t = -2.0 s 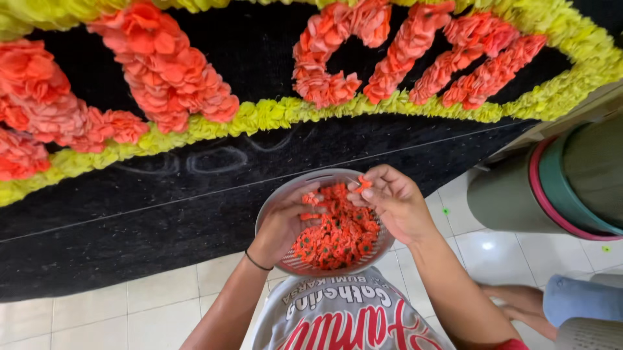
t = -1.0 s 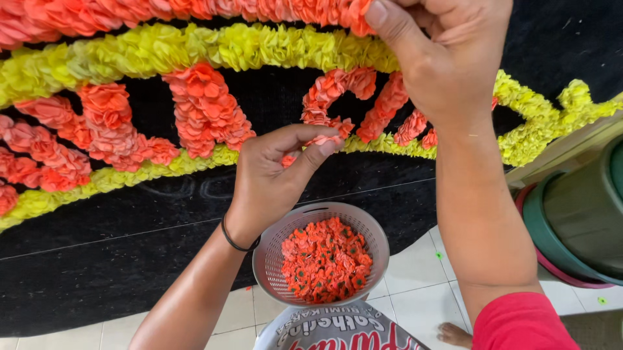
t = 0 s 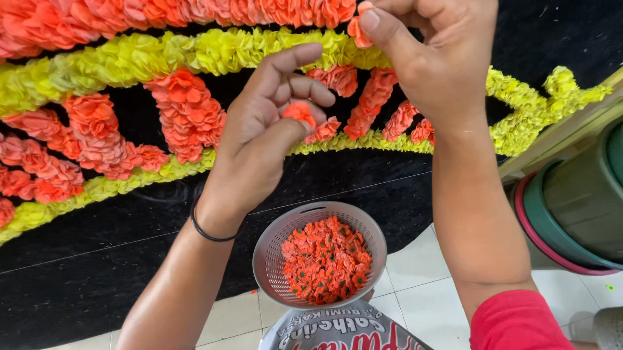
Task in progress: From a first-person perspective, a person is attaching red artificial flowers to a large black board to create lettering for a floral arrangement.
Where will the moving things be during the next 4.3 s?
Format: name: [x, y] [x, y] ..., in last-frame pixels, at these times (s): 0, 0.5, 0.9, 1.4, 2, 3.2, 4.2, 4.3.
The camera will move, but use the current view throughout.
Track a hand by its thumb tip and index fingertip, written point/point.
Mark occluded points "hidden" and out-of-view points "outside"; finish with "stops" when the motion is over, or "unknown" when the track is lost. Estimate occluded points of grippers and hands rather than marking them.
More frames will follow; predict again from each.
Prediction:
red artificial flower: [360, 27] [349, 13] hidden hidden hidden hidden hidden hidden
red artificial flower: [298, 114] [299, 94] [328, 55] [359, 17] [367, 17] hidden hidden hidden
red artificial flower: hidden hidden hidden hidden hidden [327, 244] [373, 20] [367, 12]
left hand: [304, 125]/[320, 59] [304, 99]/[315, 64] [328, 79]/outside [328, 185]/[341, 140] [336, 280]/[336, 253] [330, 242]/[336, 251] [334, 158]/[336, 139] [333, 152]/[336, 133]
right hand: [365, 16]/[370, 34] [359, 4]/[383, 1] [332, 67]/[345, 45] [364, 9]/[370, 7] [386, 34]/[420, 57] [329, 244]/[333, 252] [372, 23]/[375, 27] [364, 15]/[376, 29]

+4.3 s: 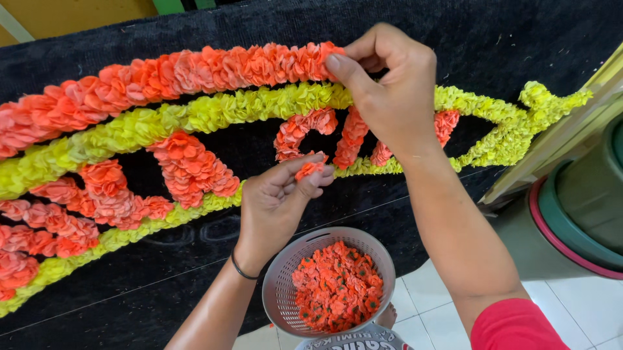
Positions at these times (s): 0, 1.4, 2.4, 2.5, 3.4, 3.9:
gray plastic basket of red flowers: [329, 281] [329, 281] [335, 290] [337, 285] [362, 265] [362, 265]
red artificial flower: [310, 171] [349, 53] hidden hidden hidden hidden
red artificial flower: hidden hidden hidden hidden [384, 252] [400, 127]
left hand: [320, 181]/[322, 163] [339, 220]/[339, 189] [363, 298]/[367, 288] [361, 289]/[362, 280] [374, 259]/[373, 257] [366, 212]/[369, 205]
right hand: [329, 61]/[341, 71] [351, 60]/[383, 69] [380, 273]/[386, 240] [391, 279]/[373, 251] [375, 263]/[376, 263] [403, 127]/[408, 121]

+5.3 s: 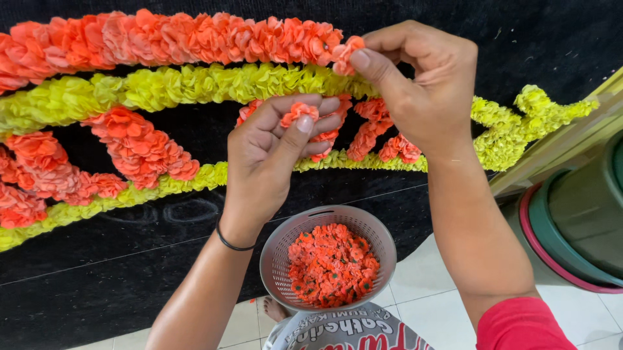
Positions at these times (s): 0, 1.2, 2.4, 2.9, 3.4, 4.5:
red artificial flower: [347, 55] [339, 43] hidden hidden hidden hidden
red artificial flower: [299, 115] [351, 61] hidden hidden hidden hidden
left hand: [310, 124]/[320, 107] [345, 163]/[335, 108] [319, 289]/[303, 292] unknown
right hand: [352, 55]/[359, 56] [354, 57]/[358, 59] [363, 262]/[366, 267] [367, 258]/[369, 260] [366, 258]/[368, 259] [367, 253]/[370, 254]

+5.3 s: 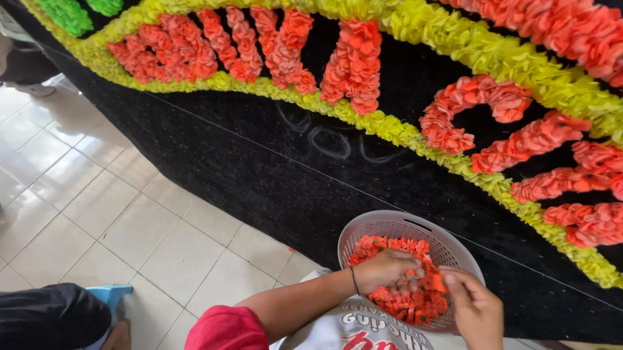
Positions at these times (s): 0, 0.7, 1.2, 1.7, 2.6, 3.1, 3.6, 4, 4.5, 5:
red artificial flower: [438, 283] [472, 272] [504, 262] [556, 228] outside outside outside hidden hidden hidden
red artificial flower: hidden hidden hidden [439, 234] [538, 146] [569, 131] outside outside outside outside
left hand: [425, 274]/[426, 286] [423, 271]/[427, 276] [423, 253]/[427, 257] [440, 245]/[450, 245] [538, 160]/[554, 147] [557, 154]/[591, 99] [482, 230]/[500, 194] [430, 270]/[441, 258] [374, 312]/[391, 286] [368, 304]/[379, 292]
right hand: [449, 286]/[442, 281] [474, 288]/[474, 271] [509, 265]/[501, 253] [549, 240]/[567, 228] outside [578, 139]/[600, 126] outside outside outside outside

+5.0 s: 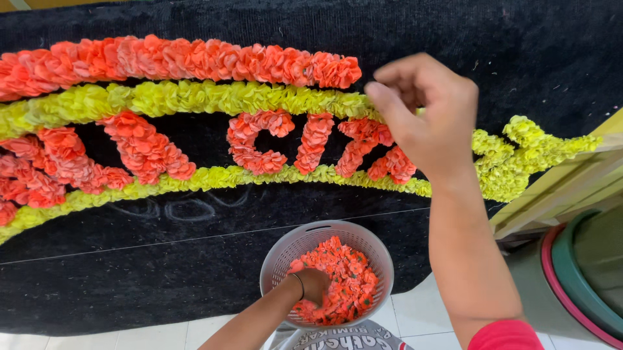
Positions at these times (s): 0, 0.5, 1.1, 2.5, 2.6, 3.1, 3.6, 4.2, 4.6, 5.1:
red artificial flower: hidden hidden [342, 254] [354, 80] [351, 75] [354, 76] hidden hidden hidden hidden
red artificial flower: hidden hidden hidden [337, 190] [338, 185] [338, 149] [370, 86] [364, 67] stops
red artificial flower: hidden hidden hidden [312, 215] [314, 211] [311, 185] [318, 181] [325, 175] [335, 163] [366, 126]
left hand: [323, 318]/[329, 300] [334, 275]/[332, 271] [337, 264]/[335, 260] [325, 182]/[340, 189] [326, 178]/[341, 186] [327, 135]/[338, 151] [354, 131]/[359, 79] [337, 135]/[364, 156] [327, 119]/[370, 115] [342, 150]/[346, 141]
right hand: [371, 96]/[378, 93] [338, 273]/[332, 265] [334, 268]/[333, 260] [355, 72]/[357, 82] [352, 69]/[357, 78] [358, 98]/[375, 103] [371, 81]/[377, 86] [367, 69]/[393, 81] [341, 153]/[346, 156] [373, 126]/[375, 121]

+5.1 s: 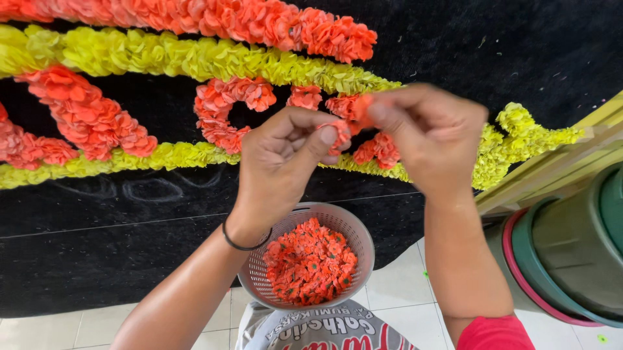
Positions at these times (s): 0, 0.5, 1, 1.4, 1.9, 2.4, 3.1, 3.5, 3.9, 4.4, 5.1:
red artificial flower: [362, 110] [357, 52] [360, 50] [366, 50] hidden hidden hidden hidden hidden hidden hidden
red artificial flower: [337, 136] [333, 135] [335, 110] [349, 111] [371, 52] [381, 57] [381, 57] [381, 57] [381, 57] [381, 57] hidden
red artificial flower: hidden hidden hidden hidden hidden hidden hidden [325, 247] [332, 239] [374, 165] [381, 64]
red artificial flower: hidden hidden hidden hidden hidden hidden hidden hidden hidden [303, 237] [332, 182]
left hand: [333, 137]/[338, 126] [335, 144]/[338, 133] [338, 125]/[339, 105] [353, 133]/[347, 78] [357, 142]/[357, 69] [322, 274]/[319, 255] [316, 272]/[312, 275] [321, 262]/[319, 268] [304, 249]/[312, 246] [310, 243]/[314, 238] [334, 185]/[340, 177]
right hand: [369, 110]/[372, 105] [363, 46]/[366, 54] [363, 46]/[374, 63] [355, 110]/[357, 108] [373, 51]/[374, 62] [378, 62]/[409, 76] [321, 259]/[314, 250] [327, 250]/[327, 256] [330, 246]/[323, 240] [376, 179]/[380, 168] [387, 63]/[386, 71]

